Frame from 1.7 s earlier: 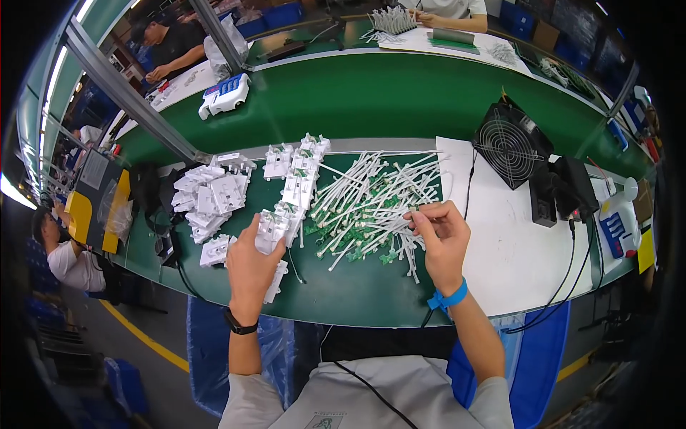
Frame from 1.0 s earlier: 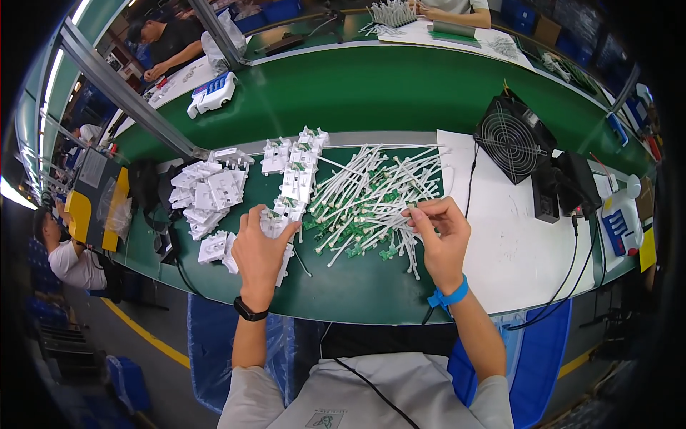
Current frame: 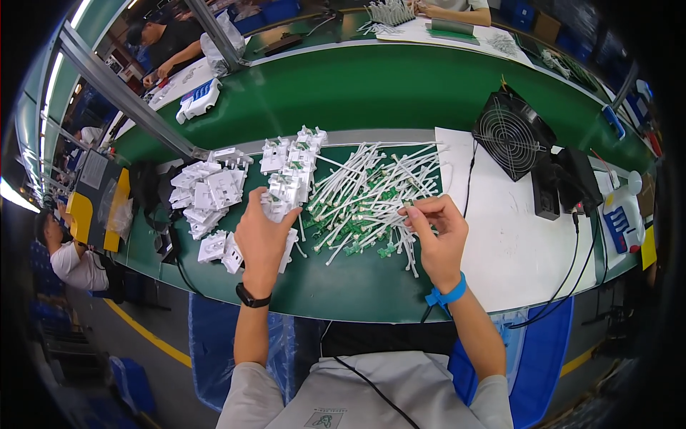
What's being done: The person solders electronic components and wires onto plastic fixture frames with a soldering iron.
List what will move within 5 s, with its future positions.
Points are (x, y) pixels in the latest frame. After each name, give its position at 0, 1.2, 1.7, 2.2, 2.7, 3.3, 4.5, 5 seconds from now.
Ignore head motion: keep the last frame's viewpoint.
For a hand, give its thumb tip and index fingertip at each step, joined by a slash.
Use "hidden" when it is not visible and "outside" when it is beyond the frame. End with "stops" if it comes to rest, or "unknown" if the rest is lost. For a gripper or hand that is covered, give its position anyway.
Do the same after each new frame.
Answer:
white plastic fixture frame: (287, 249) (405, 232) (410, 219) (406, 229) (412, 232) (429, 233) (457, 204) (478, 205)
small green circuit board with white wire: (407, 209) (436, 197) (431, 206) (420, 212) (429, 217) (434, 214) (462, 185) (484, 191)
left hand: (295, 211)/(262, 190) (401, 212)/(409, 193) (413, 208)/(418, 184) (409, 223)/(415, 196) (417, 227)/(419, 209) (438, 226)/(445, 206) (457, 190)/(462, 179) (480, 199)/(486, 173)
right hand: (410, 210)/(414, 210) (442, 206)/(444, 196) (440, 211)/(442, 207) (431, 213)/(432, 211) (440, 217)/(441, 219) (443, 220)/(447, 220) (468, 221)/(471, 214) (507, 220)/(516, 205)

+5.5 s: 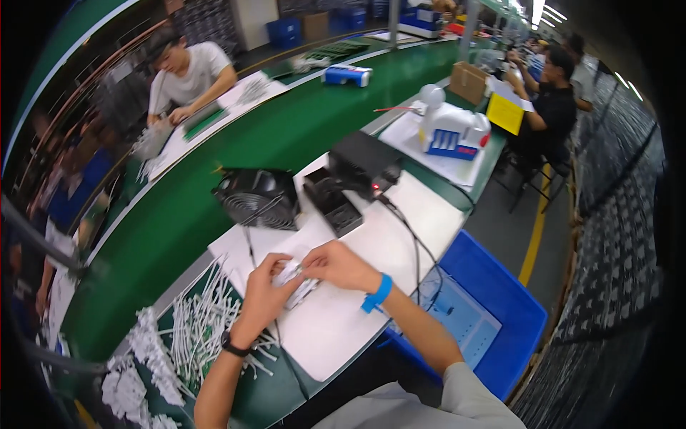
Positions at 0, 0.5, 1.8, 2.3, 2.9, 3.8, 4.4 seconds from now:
black soldering iron: (359, 188) (359, 188) (378, 227) (363, 244) (361, 246) (362, 242) (361, 250)
left hand: (299, 280)/(287, 259) (304, 291)/(297, 268) (305, 293)/(300, 268) (305, 296)/(299, 270) (305, 295)/(300, 270) (304, 295)/(300, 270) (292, 298)/(298, 271)
right hand: (305, 274)/(302, 269) (309, 261)/(311, 257) (377, 215)/(372, 221) (349, 238)/(354, 242) (346, 241)/(352, 244) (349, 236)/(353, 241) (342, 246)/(348, 253)

